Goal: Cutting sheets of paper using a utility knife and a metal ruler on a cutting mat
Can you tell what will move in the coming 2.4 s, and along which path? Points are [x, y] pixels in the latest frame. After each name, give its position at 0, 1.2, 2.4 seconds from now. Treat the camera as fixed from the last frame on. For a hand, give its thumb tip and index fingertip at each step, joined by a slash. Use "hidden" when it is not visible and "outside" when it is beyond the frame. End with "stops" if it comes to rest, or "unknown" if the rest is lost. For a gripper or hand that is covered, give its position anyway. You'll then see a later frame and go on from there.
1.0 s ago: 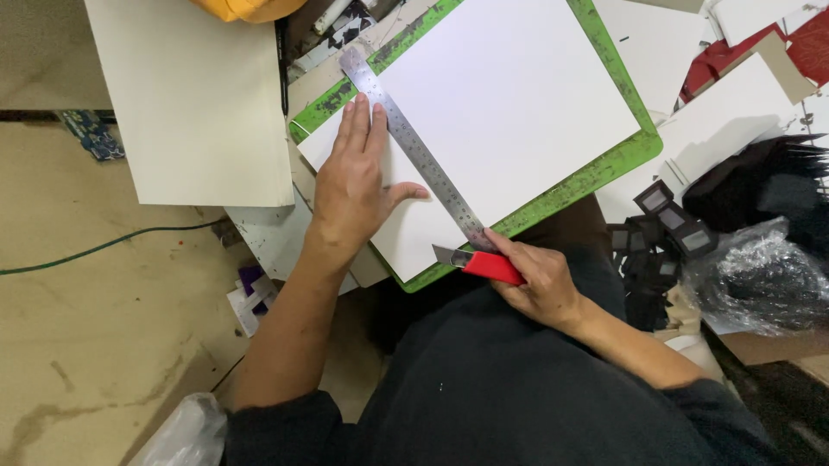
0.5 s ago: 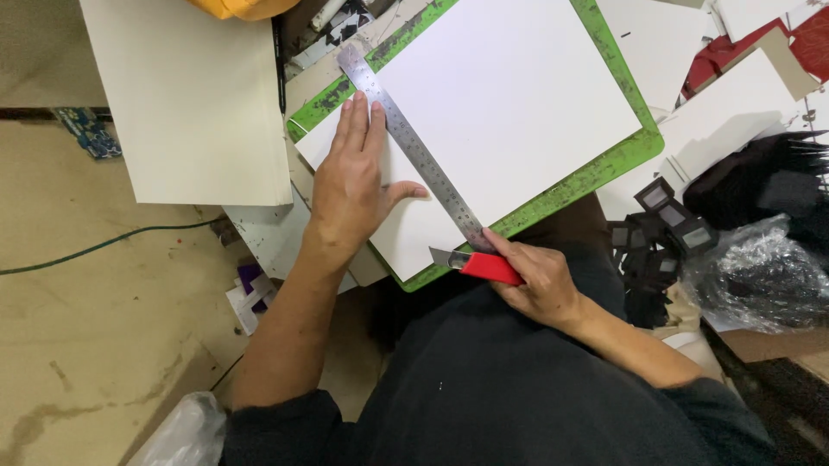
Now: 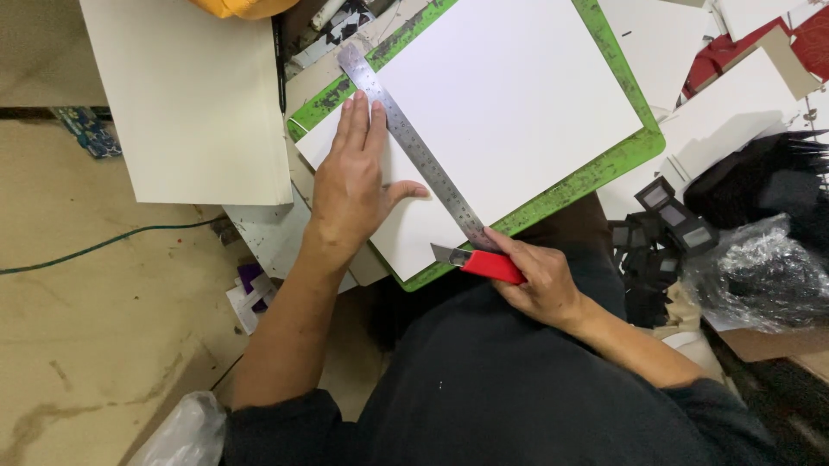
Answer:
left hand: [429, 193]/[381, 107] [429, 195]/[380, 105] [450, 208]/[375, 107]

